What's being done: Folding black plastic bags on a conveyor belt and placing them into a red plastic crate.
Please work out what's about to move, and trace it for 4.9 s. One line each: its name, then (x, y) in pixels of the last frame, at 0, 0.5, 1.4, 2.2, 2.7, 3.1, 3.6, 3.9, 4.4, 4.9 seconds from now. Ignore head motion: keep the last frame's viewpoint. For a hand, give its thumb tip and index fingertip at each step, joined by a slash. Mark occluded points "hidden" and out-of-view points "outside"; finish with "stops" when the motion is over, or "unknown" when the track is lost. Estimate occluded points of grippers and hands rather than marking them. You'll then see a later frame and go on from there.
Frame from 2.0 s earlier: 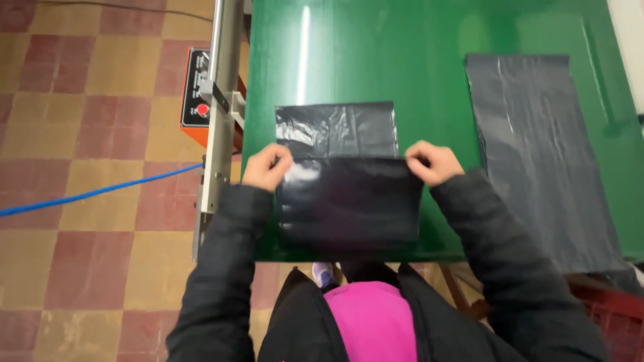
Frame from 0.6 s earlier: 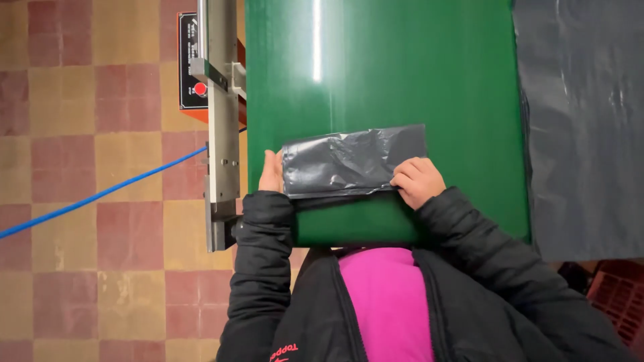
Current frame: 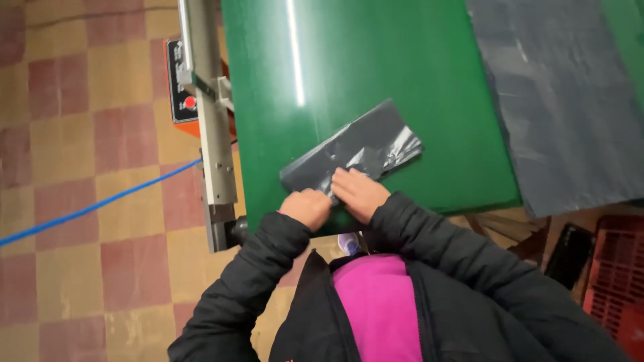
black plastic bag: (350, 154) (382, 159) (346, 160) (346, 160) (346, 160) (346, 160) (346, 160) (346, 160) (346, 160) (385, 144)
black plastic bag: (563, 90) (563, 90) (523, 108) (478, 93) (482, 96) (511, 99) (544, 119) (536, 123) (548, 130) (389, 134)
left hand: (324, 208)/(320, 207) (356, 148)/(345, 150) (532, 192)/(534, 183) (425, 42)/(416, 42) (401, 71)/(428, 77) (469, 118)/(456, 90) (535, 153)/(513, 151) (520, 93)/(500, 111) (528, 118)/(521, 110) (359, 123)/(346, 124)
right hand: (352, 198)/(335, 183) (404, 171)/(397, 162) (560, 206)/(578, 194) (527, 22)/outside (550, 80)/(551, 73) (558, 127)/(554, 120) (510, 174)/(502, 159) (557, 146)/(553, 134) (555, 149)/(559, 136) (402, 147)/(409, 122)

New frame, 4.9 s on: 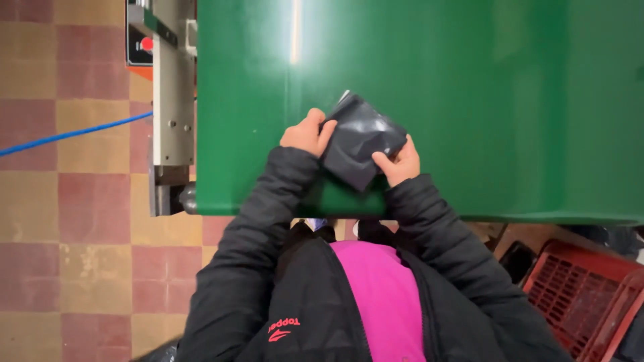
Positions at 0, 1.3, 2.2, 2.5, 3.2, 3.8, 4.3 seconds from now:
black plastic bag: (358, 149) (571, 357) hidden hidden hidden hidden hidden
black plastic bag: (363, 140) outside hidden hidden hidden hidden hidden
black plastic bag: hidden hidden outside outside (308, 102) (298, 95) (293, 90)
left hand: (334, 122)/(320, 120) (487, 245)/(507, 238) (442, 246)/(443, 239) (373, 229)/(374, 207) (261, 206)/(263, 197) (242, 56)/(237, 50) (229, 37)/(215, 34)
right hand: (373, 156)/(385, 132) outside outside (419, 251)/(432, 232) (361, 212)/(361, 204) (334, 33)/(336, 27) (316, 26)/(321, 6)

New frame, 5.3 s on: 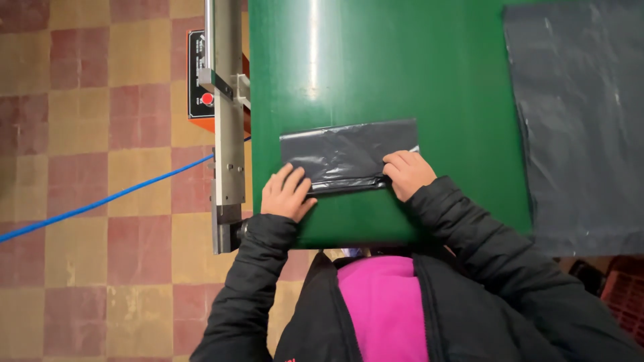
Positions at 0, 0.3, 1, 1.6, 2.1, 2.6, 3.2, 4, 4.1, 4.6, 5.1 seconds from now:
black plastic bag: (349, 157) (368, 163) (407, 168) (430, 162) stops
black plastic bag: (582, 126) (582, 126) (582, 126) (560, 145) (554, 119) (567, 117) (584, 121) (639, 141) (627, 145) outside (527, 155)
left hand: (311, 198)/(307, 179) (341, 209)/(339, 209) (386, 156)/(372, 145) (580, 244)/(586, 238) (529, 58)/(523, 49) (590, 87)/(579, 62) (498, 84)/(525, 92) (573, 186)/(563, 181) (576, 153)/(568, 156) (627, 119)/(606, 109) (492, 144)/(474, 142)
right hand: (394, 177)/(387, 171) (361, 213)/(346, 193) (431, 205)/(421, 201) (575, 256)/(578, 247) outside (616, 59)/(617, 49) outside (568, 194)/(555, 180) (583, 192)/(580, 177) (628, 175)/(624, 162) (509, 171)/(516, 146)

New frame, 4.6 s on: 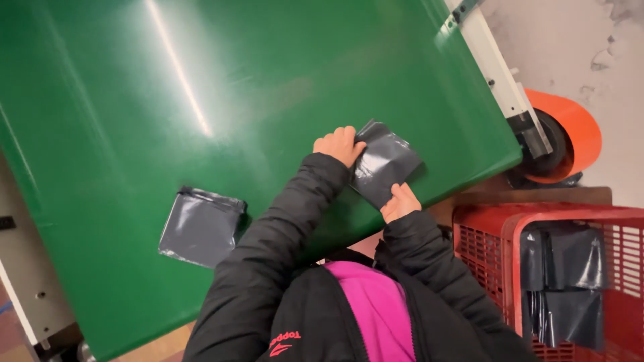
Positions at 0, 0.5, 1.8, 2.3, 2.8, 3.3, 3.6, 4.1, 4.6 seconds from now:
black plastic bag: (202, 227) (202, 227) (275, 280) (436, 340) (414, 325) hidden hidden hidden hidden
black plastic bag: (383, 164) (221, 225) (309, 326) outside (470, 347) outside outside hidden hidden
black plastic bag: hidden hidden hidden hidden hidden (72, 204) (72, 204) (86, 194) (130, 201)
left hand: (363, 144)/(348, 138) (209, 212)/(198, 212) (264, 278)/(278, 264) (318, 303)/(326, 291) (322, 302)/(329, 294) (306, 314)/(310, 308) (272, 323)/(272, 310) (121, 323)/(78, 293) (77, 340)/(76, 325)
right hand: (393, 185)/(390, 174) (278, 216)/(278, 191) (290, 284)/(297, 253) (453, 357)/(466, 349) (426, 340)/(434, 332) (404, 325)/(415, 304) (426, 300)/(426, 285) (249, 325)/(248, 293) (231, 286)/(229, 280)

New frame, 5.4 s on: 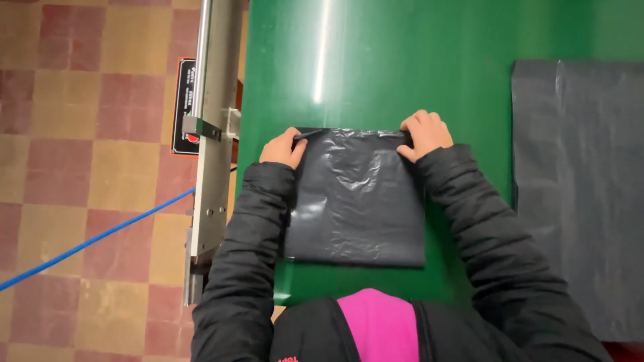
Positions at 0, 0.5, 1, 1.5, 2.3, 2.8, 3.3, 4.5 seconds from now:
black plastic bag: (354, 197) (343, 202) (351, 217) (374, 216) (427, 230) (432, 215) stops
black plastic bag: (584, 191) (584, 191) (584, 191) (584, 191) (584, 191) (604, 184) (578, 151) (580, 166)
left hand: (306, 140)/(299, 137) (271, 160)/(313, 162) (291, 228)/(279, 205) (340, 266)/(335, 264) (426, 223)/(415, 207) (561, 288)/(574, 284) (577, 93)/(571, 85) (530, 149)/(514, 129)
right hand: (400, 147)/(405, 129) (396, 202)/(390, 196) (396, 251)/(391, 250) (358, 276)/(351, 258) (452, 285)/(442, 275) (572, 301)/(571, 294) outside outside

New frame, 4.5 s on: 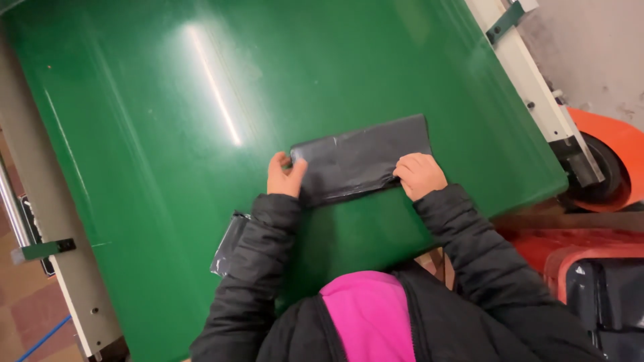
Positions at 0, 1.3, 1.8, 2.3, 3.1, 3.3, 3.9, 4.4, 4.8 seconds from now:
black plastic bag: (230, 244) (230, 244) (276, 265) (280, 250) outside outside hidden hidden hidden
black plastic bag: (360, 159) (409, 182) (279, 257) (282, 245) outside outside outside hidden hidden
black plastic bag: hidden hidden hidden hidden hidden hidden (100, 238) (87, 287) (105, 292)
left hand: (304, 167)/(290, 155) (379, 171)/(374, 166) (228, 268)/(220, 262) (258, 245)/(238, 237) outside/(413, 358) outside/(411, 357) outside/(360, 351) (198, 337)/(172, 308) (150, 357)/(147, 351)
right hand: (402, 176)/(397, 172) (419, 207)/(413, 190) (291, 285)/(292, 266) (287, 262)/(311, 228) outside outside outside (243, 338)/(221, 313) (260, 314)/(254, 308)

